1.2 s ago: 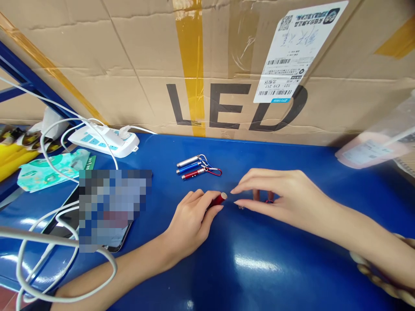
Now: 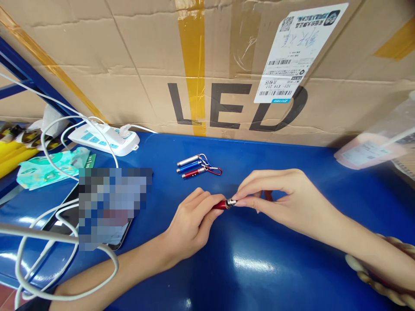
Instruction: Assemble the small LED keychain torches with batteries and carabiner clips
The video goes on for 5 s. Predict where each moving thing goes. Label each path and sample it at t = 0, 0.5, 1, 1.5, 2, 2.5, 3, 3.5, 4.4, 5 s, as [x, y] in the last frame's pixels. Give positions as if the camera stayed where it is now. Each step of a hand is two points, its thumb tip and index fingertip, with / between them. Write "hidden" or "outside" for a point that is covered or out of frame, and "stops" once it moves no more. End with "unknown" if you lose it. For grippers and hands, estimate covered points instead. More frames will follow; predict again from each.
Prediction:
red torch body: [219, 206] [224, 211] [225, 217] [225, 212] [226, 211] [221, 206] [217, 204] [216, 202] [218, 211] [221, 216]
silver torch end cap: [231, 203] [235, 212] [235, 216] [235, 210] [235, 210] [229, 204] [227, 202] [226, 203] [229, 212] [228, 214]
left hand: [220, 206]/[228, 206] [225, 214]/[231, 211] [226, 220]/[235, 224] [229, 218]/[236, 211] [225, 214]/[237, 205] [219, 208]/[229, 204] [220, 206]/[226, 200] [217, 202]/[226, 198] [221, 211]/[228, 212] [224, 214]/[232, 212]
right hand: [236, 198]/[235, 203] [236, 211]/[238, 213] [241, 207]/[244, 224] [238, 209]/[251, 228] [235, 208]/[247, 230] [228, 206]/[237, 222] [226, 205]/[230, 200] [238, 197]/[234, 200] [236, 204]/[233, 212] [227, 214]/[234, 221]

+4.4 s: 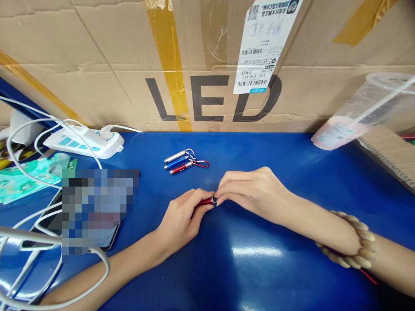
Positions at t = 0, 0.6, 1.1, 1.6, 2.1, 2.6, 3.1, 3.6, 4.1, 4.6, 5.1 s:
silver torch end cap: [214, 200] [214, 203] [216, 196] [217, 203] [211, 193] [212, 192] [217, 201] [217, 205] [215, 201] [215, 204] [213, 196]
left hand: [207, 201]/[214, 201] [210, 203]/[218, 200] [207, 197]/[217, 198] [210, 205]/[223, 202] [206, 195]/[219, 188] [205, 194]/[215, 195] [210, 203]/[218, 207] [208, 206]/[209, 216] [211, 204]/[216, 207] [209, 206]/[215, 212] [208, 200]/[220, 195]
right hand: [220, 192]/[219, 200] [213, 202]/[220, 208] [216, 198]/[221, 197] [219, 202]/[228, 218] [207, 195]/[215, 207] [219, 190]/[218, 193] [216, 198]/[224, 203] [219, 202]/[224, 214] [216, 197]/[227, 214] [206, 205]/[228, 224] [207, 194]/[221, 218]

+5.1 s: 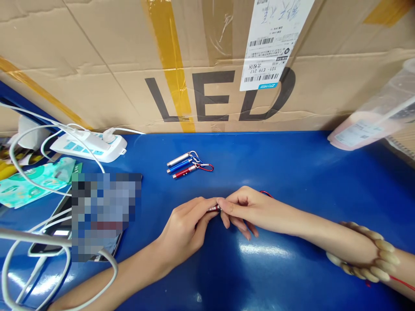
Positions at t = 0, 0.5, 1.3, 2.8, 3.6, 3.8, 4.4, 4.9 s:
red torch body: [213, 209] [208, 203] [214, 210] [215, 215] [213, 208] [214, 210] [219, 224] [214, 219]
silver torch end cap: [219, 206] [215, 201] [222, 208] [220, 212] [223, 206] [224, 208] [229, 222] [222, 216]
left hand: [213, 209]/[226, 204] [209, 205]/[219, 199] [216, 211]/[224, 209] [217, 217]/[222, 213] [211, 208]/[222, 209] [214, 210]/[224, 209] [219, 224]/[232, 224] [217, 219]/[227, 213]
right hand: [211, 205]/[228, 231] [224, 202]/[219, 201] [221, 211]/[226, 209] [219, 209]/[234, 230] [222, 203]/[235, 212] [223, 208]/[230, 207] [227, 220]/[235, 230] [218, 213]/[237, 230]

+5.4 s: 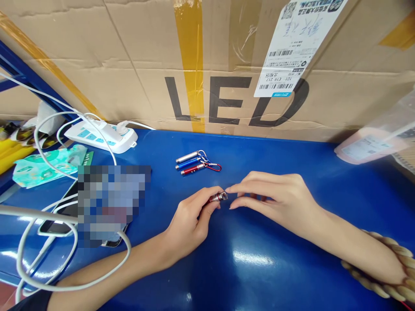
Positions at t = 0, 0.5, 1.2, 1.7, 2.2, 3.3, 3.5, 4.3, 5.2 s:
red torch body: [215, 198] [219, 205] [221, 211] [225, 213] [217, 200] [223, 213] [226, 219] [225, 211] [219, 208]
silver torch end cap: [224, 196] [229, 205] [229, 210] [231, 211] [225, 199] [231, 213] [232, 217] [231, 209] [232, 208]
left hand: [216, 200]/[227, 195] [218, 206]/[229, 206] [219, 212]/[225, 216] [220, 212]/[235, 205] [215, 199]/[226, 199] [223, 214]/[227, 223] [224, 215]/[228, 226] [223, 211]/[229, 215] [224, 210]/[229, 195]
right hand: [234, 201]/[227, 194] [242, 195]/[235, 204] [233, 202]/[234, 210] [226, 218]/[236, 220] [227, 204]/[233, 205] [232, 207]/[236, 213] [230, 216]/[236, 218] [230, 213]/[233, 210] [233, 207]/[237, 209]

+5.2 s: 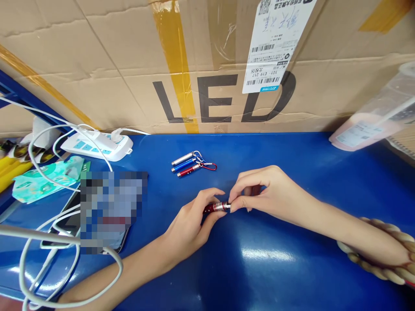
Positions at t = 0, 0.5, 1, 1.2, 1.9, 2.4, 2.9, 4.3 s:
red torch body: [215, 207] [219, 208] [222, 218] [220, 216] [221, 212] [216, 205] [211, 206] [215, 206]
silver torch end cap: [227, 206] [228, 207] [233, 216] [230, 212] [227, 210] [223, 203] [219, 200] [221, 199]
left hand: [221, 208]/[224, 194] [219, 208]/[226, 213] [225, 220]/[231, 223] [224, 218]/[230, 224] [222, 212]/[229, 215] [219, 206]/[229, 203] stops
right hand: [228, 205]/[232, 207] [231, 202]/[232, 208] [233, 210]/[239, 221] [233, 207]/[238, 218] [226, 216]/[236, 228] [222, 208]/[246, 222] [217, 203]/[239, 221] [221, 195]/[238, 219]

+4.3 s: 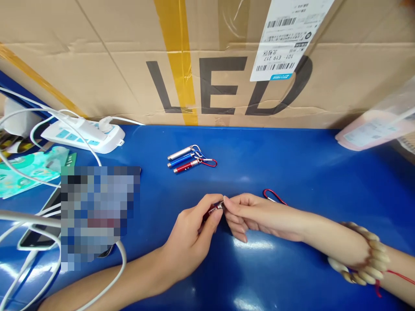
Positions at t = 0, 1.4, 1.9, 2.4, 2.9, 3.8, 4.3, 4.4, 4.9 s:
left hand: [220, 209]/[229, 207] [216, 202]/[223, 203] stops
right hand: [224, 198]/[240, 223] [225, 199]/[234, 217] [222, 222]/[216, 227] [222, 226]/[218, 230] [222, 235]/[225, 239] [221, 224]/[217, 233] [220, 230]/[217, 235] [222, 228]/[212, 232] [223, 236]/[226, 242]

